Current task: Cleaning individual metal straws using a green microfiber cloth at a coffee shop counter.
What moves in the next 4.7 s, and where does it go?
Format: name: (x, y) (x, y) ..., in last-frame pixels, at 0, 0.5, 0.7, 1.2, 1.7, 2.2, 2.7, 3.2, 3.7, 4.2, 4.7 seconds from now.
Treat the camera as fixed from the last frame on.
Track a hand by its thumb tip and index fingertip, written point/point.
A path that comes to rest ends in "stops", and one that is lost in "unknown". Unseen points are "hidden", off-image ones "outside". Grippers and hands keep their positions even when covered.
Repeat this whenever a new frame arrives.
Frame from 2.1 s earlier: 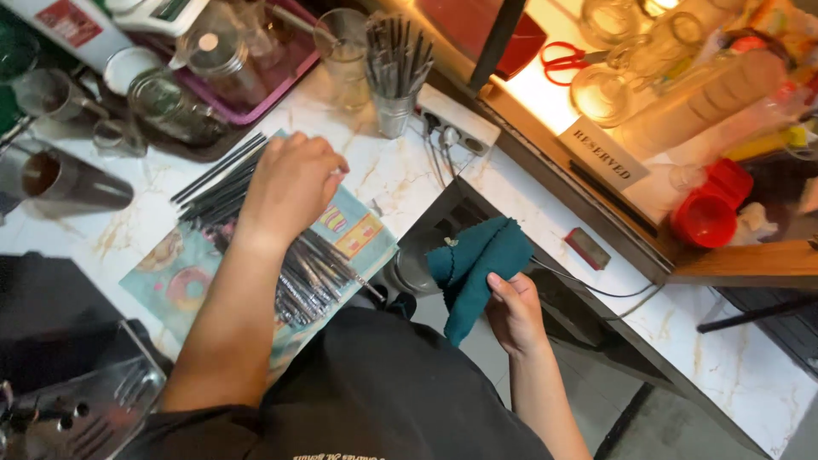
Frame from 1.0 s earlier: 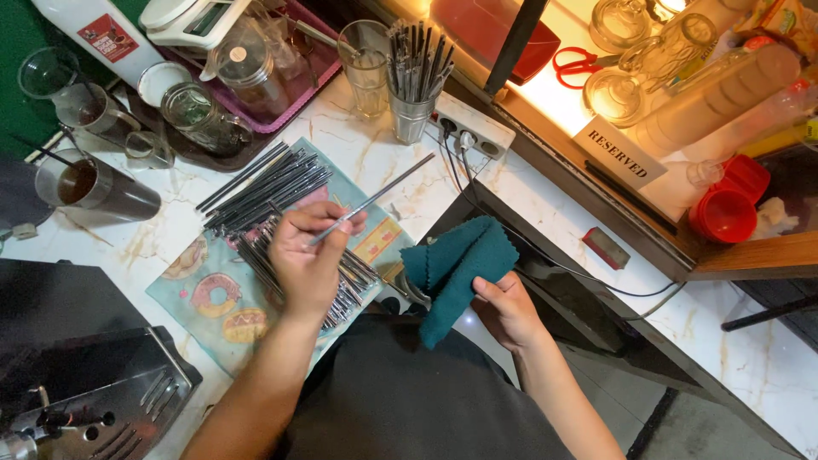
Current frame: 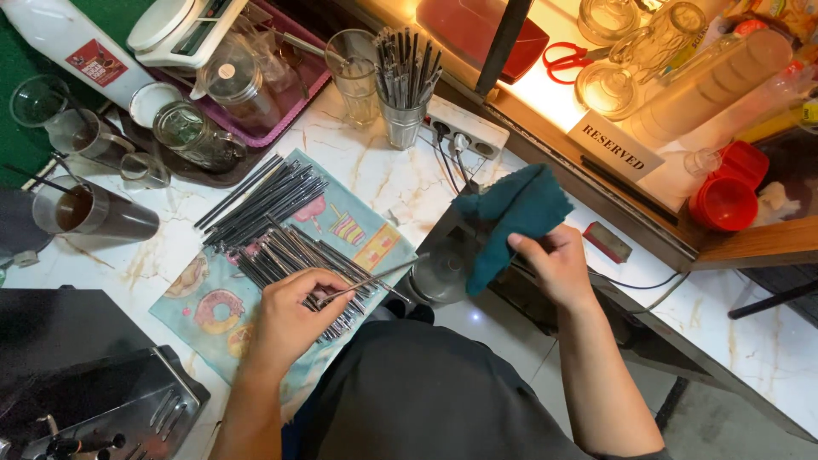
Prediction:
green microfiber cloth: (514, 217) (430, 269) (445, 242) (433, 253) (480, 206) (405, 264) (515, 194) (523, 229) (515, 244) (512, 267) (510, 246)
metal straw: (373, 277) (411, 250) (440, 249) (436, 244) (422, 259) (416, 237) (420, 256) (339, 120) (395, 79) hidden hidden
metal straw: (374, 279) (374, 279) (374, 279) (374, 279) (374, 279) (374, 279) (374, 279) (374, 279) (374, 279) (399, 273) (404, 241)
left hand: (348, 289)/(339, 280) (406, 271)/(400, 252) (404, 279)/(392, 271) (409, 304)/(413, 280) (380, 297)/(385, 295) (400, 284)/(411, 282) (383, 291)/(392, 283) (285, 156)/(280, 143) (391, 109)/(392, 112) (361, 242)/(373, 234) (362, 252)/(364, 246)
right hand: (522, 234)/(517, 227) (426, 302)/(428, 300) (460, 261)/(453, 251) (450, 268)/(438, 260) (487, 206)/(476, 201) (414, 282)/(406, 284) (537, 197)/(524, 183) (539, 239)/(532, 235) (526, 255)/(521, 258) (542, 270)/(520, 255) (542, 255)/(526, 237)

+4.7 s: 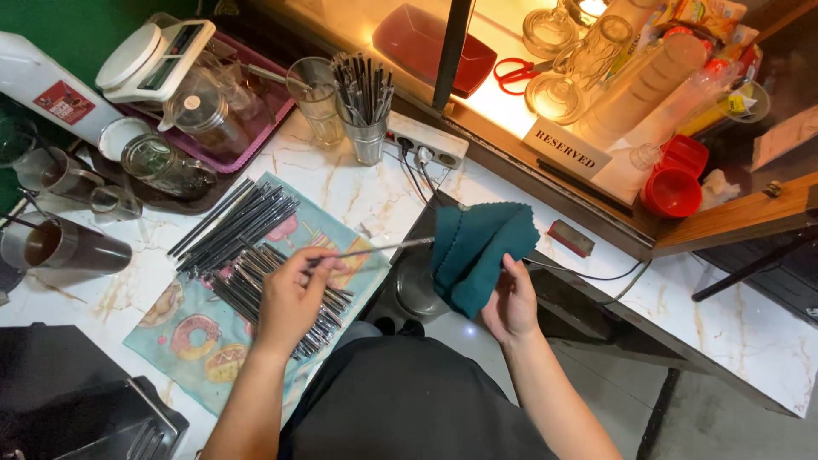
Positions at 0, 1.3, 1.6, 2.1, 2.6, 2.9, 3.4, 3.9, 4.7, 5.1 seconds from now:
green microfiber cloth: (479, 250) (410, 265) (415, 254) (488, 225) (442, 230) (485, 211) (403, 291) (424, 323) (477, 311) (478, 296)
metal straw: (371, 250) (386, 248) (415, 260) (362, 236) (406, 256) (379, 252) (397, 260) (342, 266) (370, 111) hidden
left hand: (336, 267)/(339, 262) (357, 297)/(352, 292) (376, 310)/(371, 303) (331, 295)/(347, 300) (385, 315)/(389, 336) (358, 303)/(365, 325) (341, 277)/(354, 271) (292, 239)/(307, 248) (363, 103)/(358, 108) (328, 166)/(311, 167)
right hand: (510, 256)/(494, 241) (432, 272)/(420, 274) (424, 257)/(415, 254) (501, 239)/(489, 234) (453, 239)/(440, 237) (512, 220)/(492, 206) (422, 279)/(403, 279) (436, 310)/(420, 310) (493, 302)/(474, 299) (503, 291)/(477, 280)

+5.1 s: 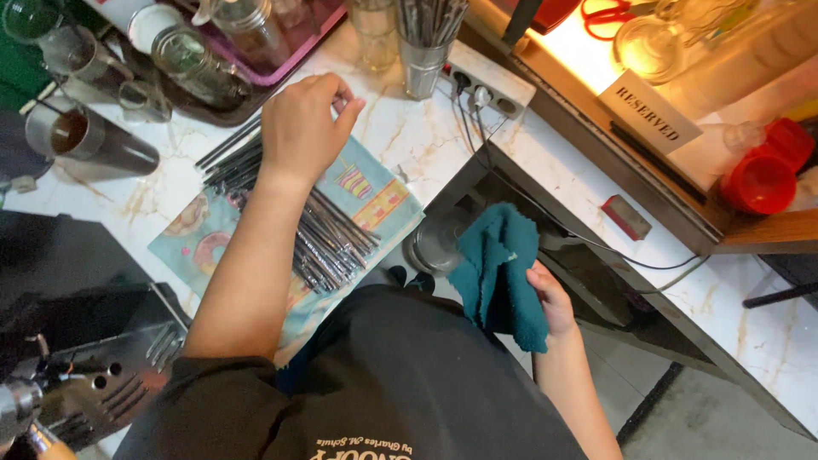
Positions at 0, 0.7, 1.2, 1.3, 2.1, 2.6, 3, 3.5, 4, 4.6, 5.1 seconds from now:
green microfiber cloth: (501, 273) (464, 243) (462, 232) (465, 229) (437, 184) (472, 158) (392, 201) (385, 238) (436, 243) (443, 251) (451, 237)
metal straw: hidden (223, 136) (188, 114) (196, 90) (429, 200) (380, 178) (403, 186) (343, 180) outside hidden hidden
left hand: (361, 104)/(341, 101) (251, 182)/(245, 169) (160, 146)/(143, 121) (181, 134)/(163, 118) (404, 246)/(409, 247) (357, 224)/(369, 219) (365, 228)/(370, 219) (315, 140)/(332, 158) outside (377, 57)/(366, 17) (295, 157)/(304, 156)
right hand: (530, 274)/(502, 256) (502, 234)/(476, 234) (504, 221)/(481, 223) (502, 218)/(479, 224) (449, 188)/(440, 190) (493, 168)/(475, 158) (412, 198)/(396, 194) (393, 223)/(380, 219) (452, 231)/(436, 226) (467, 243)/(447, 234) (490, 233)/(471, 227)

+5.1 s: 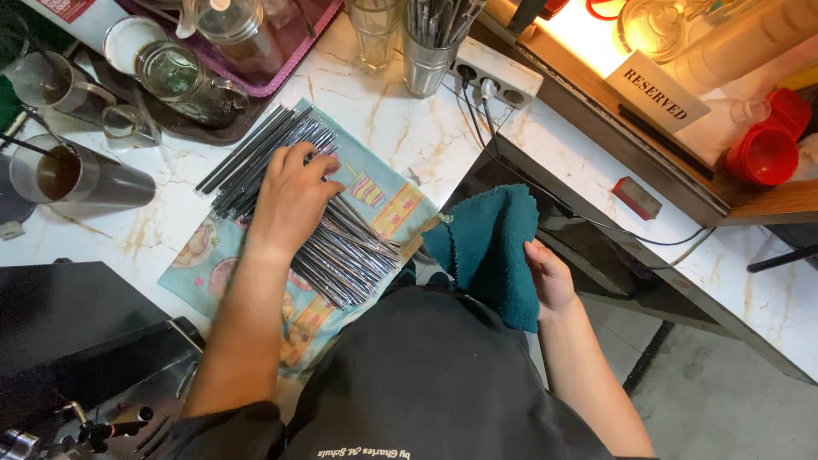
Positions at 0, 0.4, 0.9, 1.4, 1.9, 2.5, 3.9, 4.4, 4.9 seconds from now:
green microfiber cloth: (492, 253) (465, 228) (457, 216) (467, 218) (468, 213) (452, 239) (491, 285) (499, 282) (496, 261)
metal straw: (335, 198) (415, 199) (446, 228) (421, 226) (449, 231) (453, 228) (378, 29) (438, 36) hidden
left hand: (330, 192)/(338, 190) (393, 218)/(404, 223) (421, 247)/(425, 266) (402, 236)/(413, 256) (429, 257)/(422, 275) (437, 246)/(452, 253) (314, 12)/(321, 8) (444, 55)/(427, 14) (305, 225)/(320, 218)
right hand: (532, 246)/(511, 241) (485, 248)/(474, 237) (468, 224)/(461, 217) (491, 239)/(469, 214) (484, 216)/(468, 204) (469, 249)/(453, 243) (510, 273)/(482, 261) (518, 274)/(490, 253) (521, 255)/(490, 231)

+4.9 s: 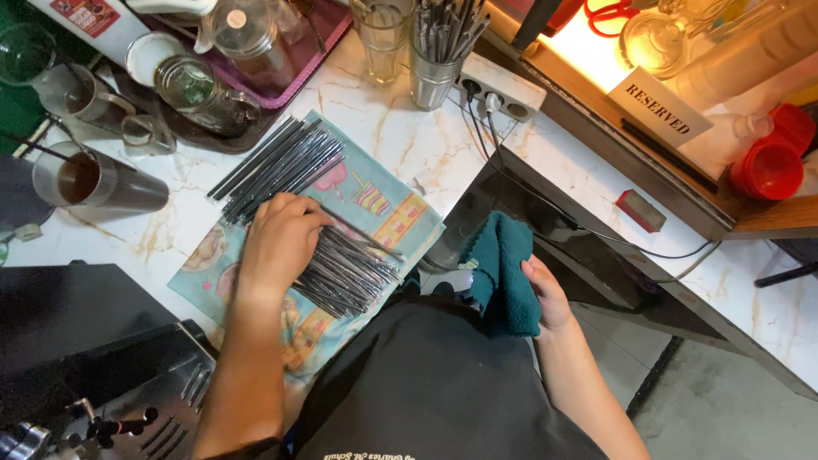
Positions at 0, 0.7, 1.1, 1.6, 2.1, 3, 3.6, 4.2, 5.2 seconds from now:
green microfiber cloth: (502, 272) (462, 239) (438, 250) (562, 185) (465, 244) (453, 261) (541, 204) (450, 299) (472, 297)
metal straw: (354, 231) (400, 164) (461, 204) (470, 227) (489, 214) (485, 212) (448, 219) (442, 269) (410, 33)
left hand: (315, 232)/(330, 225) (361, 226)/(368, 210) (420, 272)/(431, 252) (421, 290)/(427, 286) (440, 271)/(429, 270) (439, 270)/(447, 253) (411, 282)/(412, 278) (394, 231)/(409, 223) (398, 24)/(399, 15)
right hand: (527, 267)/(496, 242) (489, 255)/(470, 235) (445, 262)/(436, 250) (589, 190)/(569, 179) (466, 252)/(460, 249) (467, 275)/(455, 264) (578, 225)/(561, 239) (465, 279)/(441, 274) (488, 286)/(460, 273)

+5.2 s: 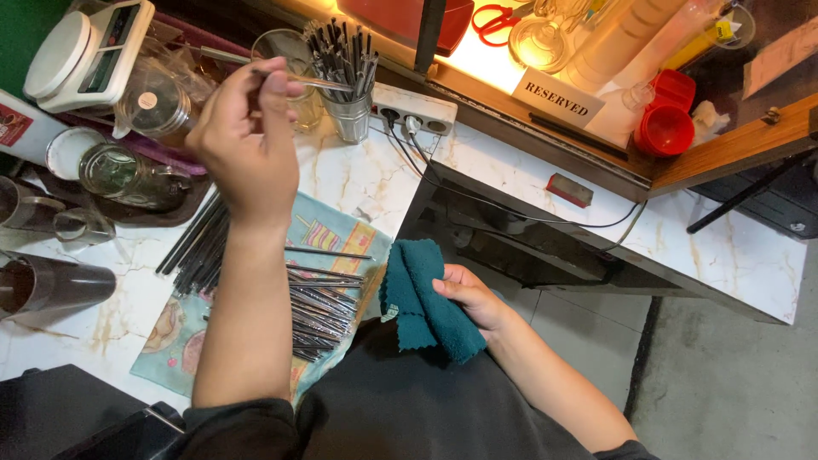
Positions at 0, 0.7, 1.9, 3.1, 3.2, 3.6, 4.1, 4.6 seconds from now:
green microfiber cloth: (427, 300) (437, 261) (413, 268) (428, 252) (439, 237) (492, 198) (419, 287) (412, 308)
metal straw: (320, 252) (300, 241) (429, 237) (432, 242) (436, 241) (403, 243) (411, 267) (357, 265)
left hand: (272, 70)/(275, 62) (284, 235)/(286, 223) (401, 282)/(406, 300) (414, 299)/(412, 316) (415, 306)/(423, 312) (386, 304)/(401, 311) (351, 278)/(367, 277) (305, 236)/(318, 240)
right hand: (437, 285)/(412, 280) (469, 253)/(441, 246) (415, 287)/(412, 281) (435, 262)/(431, 255) (445, 249)/(440, 242) (508, 207)/(496, 193) (434, 272)/(412, 262) (424, 298)/(400, 293)

